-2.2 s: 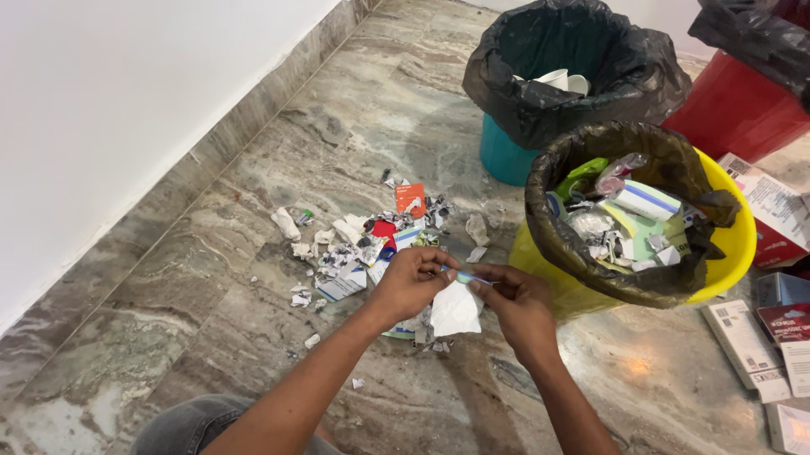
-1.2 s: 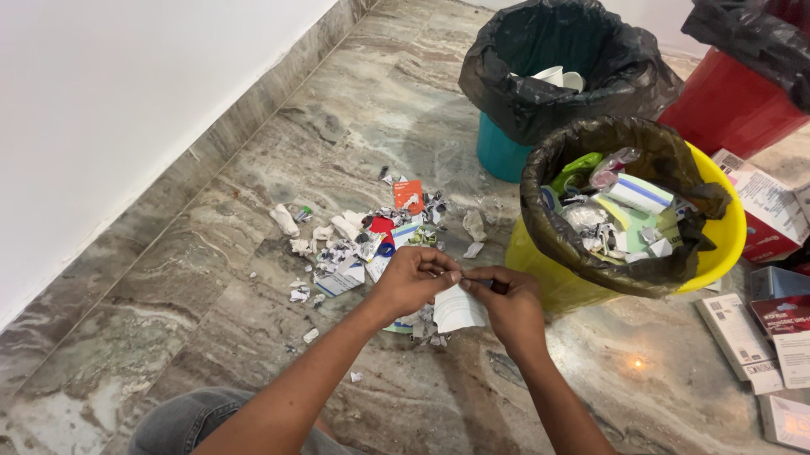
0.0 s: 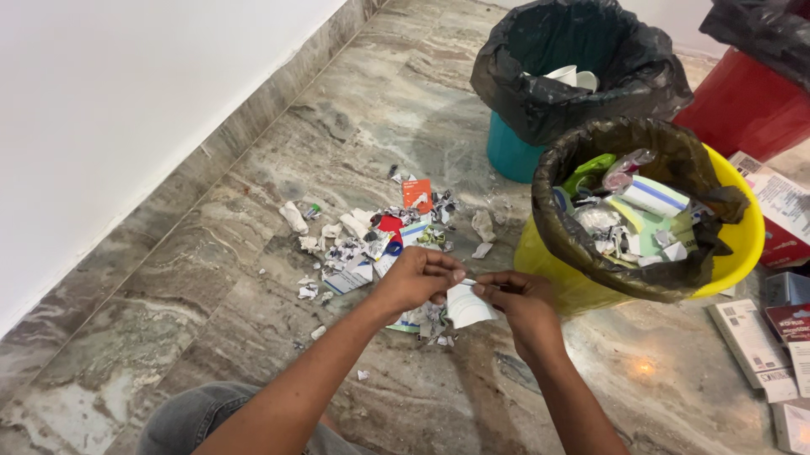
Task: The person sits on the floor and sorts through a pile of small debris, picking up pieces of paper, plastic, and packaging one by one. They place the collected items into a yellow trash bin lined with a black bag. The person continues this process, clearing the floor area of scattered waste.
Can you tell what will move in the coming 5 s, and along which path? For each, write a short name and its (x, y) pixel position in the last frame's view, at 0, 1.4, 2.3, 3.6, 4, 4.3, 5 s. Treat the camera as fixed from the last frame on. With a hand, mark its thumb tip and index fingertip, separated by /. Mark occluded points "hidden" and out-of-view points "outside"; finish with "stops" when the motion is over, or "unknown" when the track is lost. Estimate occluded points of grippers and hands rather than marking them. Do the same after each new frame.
white paper piece with blue-green edge: (468, 305) (464, 294) (464, 295) (604, 181) (633, 161) hidden hidden
left hand: (463, 276)/(463, 277) (462, 289)/(462, 280) (465, 291)/(461, 283) (593, 176)/(591, 164) (618, 159)/(624, 148) (605, 168)/(610, 164) (539, 138)/(541, 126)
right hand: (478, 288)/(477, 280) (481, 283)/(475, 280) (477, 284)/(473, 274) (621, 192)/(612, 169) (646, 167)/(644, 147) (634, 180)/(630, 171) (554, 149)/(559, 134)

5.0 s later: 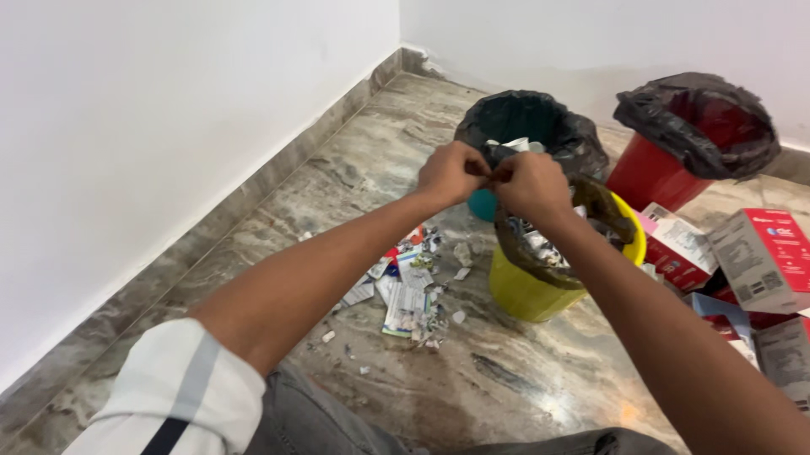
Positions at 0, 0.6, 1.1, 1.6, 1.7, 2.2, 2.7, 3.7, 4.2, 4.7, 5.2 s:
printed carton piece with blue stripe: (406, 303) (406, 303) (397, 296) (399, 289) (401, 284) (409, 281) (415, 260) (568, 207) (566, 206) (564, 207) (569, 212)
left hand: (484, 179)/(485, 172) (389, 298)/(384, 287) (393, 300)/(381, 283) (396, 294)/(386, 279) (397, 292)/(389, 278) (403, 276)/(398, 271) (398, 260)/(397, 259) (553, 208)/(549, 197) (551, 202)/(556, 192) (555, 205)/(550, 192) (561, 207)/(560, 187)
right hand: (492, 186)/(496, 176) (411, 293)/(409, 274) (404, 296)/(401, 272) (409, 281)/(412, 275) (405, 280)/(412, 275) (409, 263)/(417, 265) (425, 250)/(432, 244) (581, 198)/(592, 180) (584, 222)/(570, 197) (587, 228)/(565, 195) (590, 200)/(585, 196)

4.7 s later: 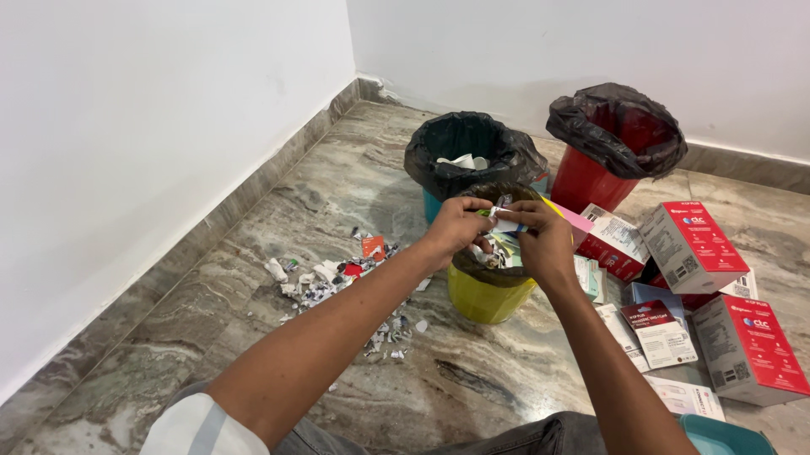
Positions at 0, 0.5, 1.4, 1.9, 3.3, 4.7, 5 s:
left hand: (494, 219)/(491, 208) (498, 220)/(497, 203) (493, 223)/(489, 219) (481, 226)/(486, 226) (488, 243)/(492, 240) (468, 200)/(460, 182) (462, 206)/(458, 199)
right hand: (522, 238)/(499, 210) (520, 213)/(518, 210) (510, 226)/(510, 215) (503, 231)/(506, 220) (511, 225)/(513, 228) (505, 226)/(506, 211) (489, 249)/(498, 206)

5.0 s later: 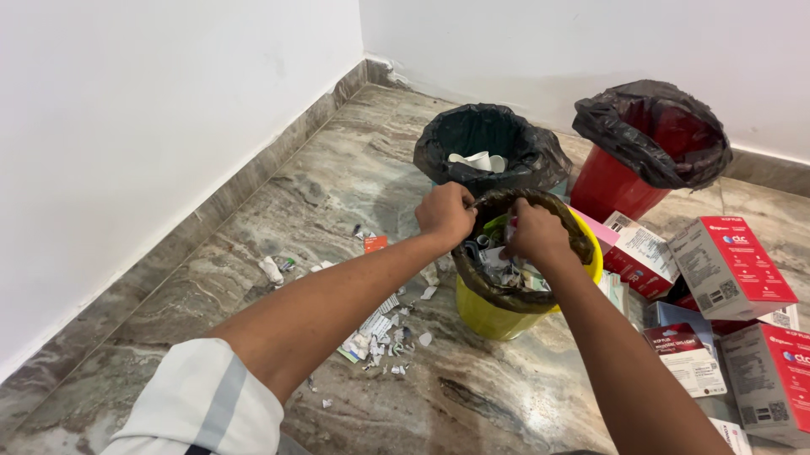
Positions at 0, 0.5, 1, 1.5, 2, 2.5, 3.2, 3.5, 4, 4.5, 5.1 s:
printed carton piece with blue and green bands: (366, 335) (366, 335) (366, 335) (366, 335) (366, 335) (366, 335) (367, 321) (371, 315) (386, 292) (395, 311) (394, 305)
left hand: (475, 211)/(471, 203) (475, 213)/(471, 206) (482, 209)/(478, 199) (423, 223)/(427, 214) (359, 314)/(358, 303) (351, 320)/(354, 307) (356, 314)/(361, 295) (367, 304)/(364, 292) (371, 282)/(367, 273) (373, 296)/(384, 290) (384, 301)/(385, 294)
right hand: (503, 261)/(515, 212) (499, 252)/(499, 245) (509, 243)/(511, 225) (435, 217)/(435, 214) (380, 310)/(382, 304) (368, 333)/(377, 312) (375, 307)/(381, 301) (377, 300)/(382, 294) (386, 288)/(398, 266) (406, 303)/(399, 296) (405, 307)/(397, 305)

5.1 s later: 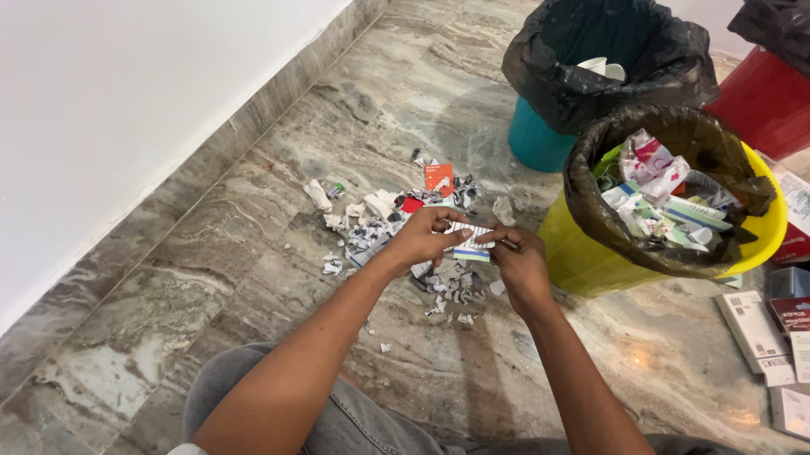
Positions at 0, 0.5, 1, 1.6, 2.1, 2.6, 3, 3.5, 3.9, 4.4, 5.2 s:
printed carton piece with blue and green bands: (470, 241) (468, 243) (467, 243) (500, 215) (599, 184) (683, 172) (681, 167) (703, 168) (655, 144) hidden hidden
left hand: (469, 236)/(466, 228) (465, 225)/(466, 227) (465, 227)/(465, 223) (495, 209)/(496, 199) (599, 180)/(599, 167) (681, 171)/(690, 163) (684, 174)/(705, 157) (624, 133)/(639, 112) (608, 134)/(601, 108) (596, 134)/(596, 120) (591, 139)/(605, 126)
right hand: (489, 244)/(481, 242) (482, 249)/(475, 248) (480, 231)/(476, 227) (513, 211)/(512, 197) (622, 185)/(614, 172) (715, 181)/(703, 166) (721, 175)/(707, 169) (720, 175)/(723, 158) (675, 150)/(682, 124) (628, 143)/(644, 129) (600, 147)/(603, 146)

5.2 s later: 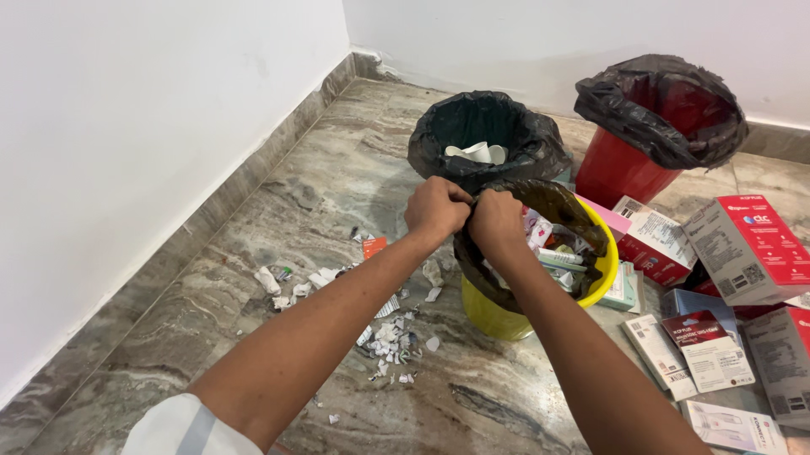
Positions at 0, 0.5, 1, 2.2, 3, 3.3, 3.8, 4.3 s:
handful of small paper scraps: hidden (390, 340) (390, 340) (368, 324) (379, 338) (389, 340) (393, 351) (397, 335)
left hand: (461, 210)/(471, 199) (464, 209)/(469, 200) (457, 209)/(460, 201) (355, 316)/(366, 310) (375, 347)/(378, 329) (377, 359)/(382, 336) (377, 341)/(383, 342) (395, 341)/(391, 334)
right hand: (478, 213)/(482, 212) (487, 213)/(493, 212) (480, 193)/(483, 187) (379, 327)/(377, 314) (410, 317)/(412, 308) (415, 341)/(416, 330) (407, 361)/(401, 357) (412, 350)/(418, 330)

